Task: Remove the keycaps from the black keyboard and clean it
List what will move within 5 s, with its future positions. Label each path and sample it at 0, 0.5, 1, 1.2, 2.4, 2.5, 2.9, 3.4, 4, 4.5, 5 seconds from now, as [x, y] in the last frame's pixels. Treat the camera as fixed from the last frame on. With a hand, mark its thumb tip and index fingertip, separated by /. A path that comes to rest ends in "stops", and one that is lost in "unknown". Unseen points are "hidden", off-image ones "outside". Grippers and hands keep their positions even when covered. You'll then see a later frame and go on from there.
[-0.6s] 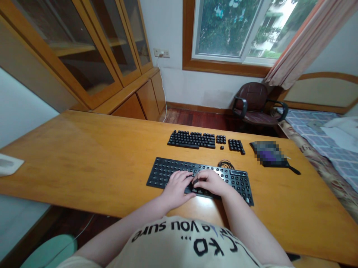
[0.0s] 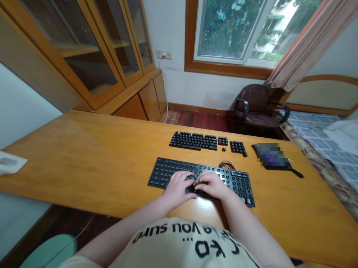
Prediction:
metal keycap puller: [197, 181] [198, 181] [197, 183] [209, 177] [210, 166] [210, 166] [206, 170] [208, 168] [214, 162] [204, 170] [207, 148]
black keycap: hidden hidden hidden [199, 185] [197, 173] [197, 174] [194, 177] [199, 175] [215, 167] [198, 169] [206, 151]
left hand: [197, 199]/[196, 184] [196, 200]/[197, 183] [196, 199]/[197, 185] [196, 199]/[198, 183] [198, 176]/[202, 170] [198, 177]/[202, 171] [197, 180]/[202, 175] [197, 176]/[199, 175] [193, 169]/[189, 166] [196, 176]/[193, 167] [196, 175]/[197, 167]
right hand: [194, 188]/[194, 189] [194, 188]/[194, 189] [194, 189]/[194, 191] [202, 182]/[201, 184] [204, 170]/[204, 169] [204, 170]/[204, 169] [201, 175]/[200, 176] [203, 173]/[201, 172] [211, 166]/[209, 168] [200, 173]/[198, 168] [208, 151]/[206, 150]

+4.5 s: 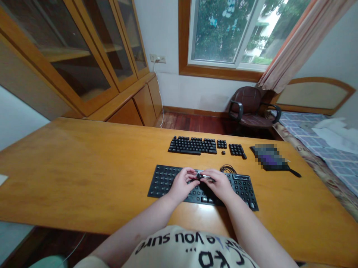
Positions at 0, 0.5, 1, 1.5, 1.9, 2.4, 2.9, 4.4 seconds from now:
black keyboard base: [202, 188] [202, 188] [202, 188] [202, 188] [202, 188] [198, 186] [194, 184] [194, 185]
metal keycap puller: [206, 176] [207, 152] [204, 153] [204, 153] [204, 153] [224, 162] [202, 183] [200, 186]
black keycap: [200, 176] [205, 155] hidden hidden hidden [203, 154] stops
left hand: [198, 183]/[194, 174] [198, 182]/[198, 174] [198, 183]/[200, 174] [198, 183]/[200, 174] [198, 183]/[200, 175] [201, 206]/[207, 185] [200, 209]/[202, 185] [194, 209]/[203, 174]
right hand: [202, 179]/[199, 175] [208, 156]/[206, 154] [205, 155]/[204, 153] [205, 156]/[204, 155] [205, 155]/[203, 155] [221, 163]/[218, 168] [195, 186]/[197, 191] [196, 192]/[195, 194]

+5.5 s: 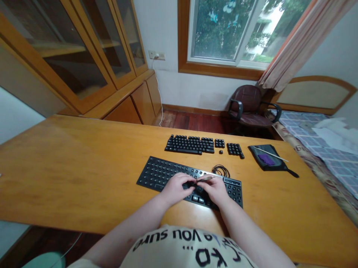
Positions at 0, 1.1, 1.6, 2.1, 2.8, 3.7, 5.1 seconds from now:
metal keycap puller: [205, 179] [196, 184] [214, 160] [206, 154] [204, 152] [203, 184] [199, 190]
black keycap: [191, 183] [192, 183] [211, 158] [205, 155] hidden [204, 153] [204, 153]
left hand: [193, 187]/[197, 182] [194, 186]/[193, 179] [192, 181]/[194, 179] [193, 180]/[195, 182] [193, 181]/[196, 182] [184, 187]/[194, 175] [197, 205]/[197, 195]
right hand: [198, 183]/[197, 181] [192, 190]/[191, 184] [211, 161]/[211, 157] [207, 157]/[207, 157] [206, 154]/[206, 155] [198, 188]/[198, 189] [195, 198]/[193, 199]

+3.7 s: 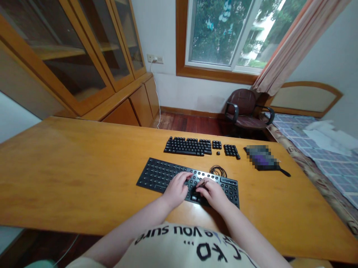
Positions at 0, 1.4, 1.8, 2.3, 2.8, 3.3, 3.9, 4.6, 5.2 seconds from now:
metal keycap puller: [201, 184] [197, 190] [199, 190] [198, 190] [215, 180] [207, 187] [205, 189] [202, 189] [198, 188]
black keycap: [194, 197] hidden hidden hidden [204, 189] [191, 192] [191, 193] [191, 193] [190, 187]
left hand: [183, 187]/[193, 176] [195, 205]/[196, 195] [194, 203]/[195, 195] [196, 203]/[195, 196] [197, 208]/[198, 183] [194, 196]/[194, 190] [193, 196]/[195, 189] [188, 188]/[191, 186] [189, 192]/[187, 186]
right hand: [197, 188]/[196, 189] [193, 197]/[192, 198] [194, 201]/[192, 198] [194, 194]/[193, 196] [207, 182]/[205, 185] [197, 189]/[198, 188] [196, 193]/[195, 192] [195, 194]/[194, 195] [196, 186]/[191, 184]

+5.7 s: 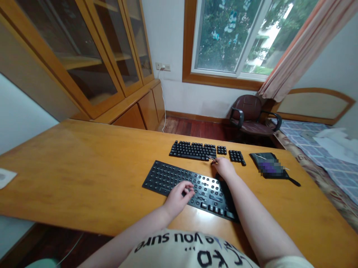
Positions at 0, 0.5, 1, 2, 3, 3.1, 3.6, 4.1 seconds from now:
metal keycap puller: [213, 159] [212, 157] [212, 158] [208, 189] [207, 191] [206, 194] [209, 193] [234, 184]
black keycap: [205, 206] [205, 206] [205, 206] [205, 206] [205, 206] [205, 206] [204, 204] [219, 194]
left hand: [192, 192]/[193, 187] [192, 192]/[194, 188] [193, 193]/[194, 189] [198, 202]/[200, 193] [197, 200]/[199, 193] [197, 199]/[198, 193] [202, 211]/[205, 193] [201, 211]/[205, 194]
right hand: [213, 164]/[213, 163] [213, 161]/[212, 161] [212, 160]/[212, 161] [204, 194]/[207, 199] [203, 196]/[206, 203] [201, 202]/[202, 206] [206, 197]/[204, 201] [226, 186]/[219, 192]

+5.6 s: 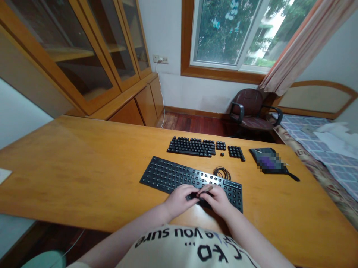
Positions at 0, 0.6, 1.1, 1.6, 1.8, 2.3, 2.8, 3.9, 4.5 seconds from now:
black keyboard base: [191, 185] [191, 185] [191, 185] [191, 185] [191, 185] [191, 185] [191, 185] [182, 193] [181, 192]
metal keycap puller: [206, 190] [207, 191] [219, 167] [216, 156] [216, 155] [217, 155] [231, 153] [212, 183] [201, 201]
black keycap: [194, 196] [197, 190] [214, 165] [214, 158] stops
left hand: [198, 200]/[201, 193] [195, 194]/[195, 188] [193, 190]/[194, 182] [192, 189]/[195, 183] [193, 190]/[195, 184] [193, 191]/[196, 185] [193, 189]/[196, 187] [191, 216]/[196, 184] [201, 220]/[201, 202]
right hand: [200, 194]/[197, 196] [204, 192]/[199, 189] [216, 167]/[213, 165] [216, 158]/[216, 160] [216, 157]/[216, 158] [215, 157]/[215, 157] [226, 153]/[224, 152] [208, 190]/[208, 189] [197, 212]/[197, 209]

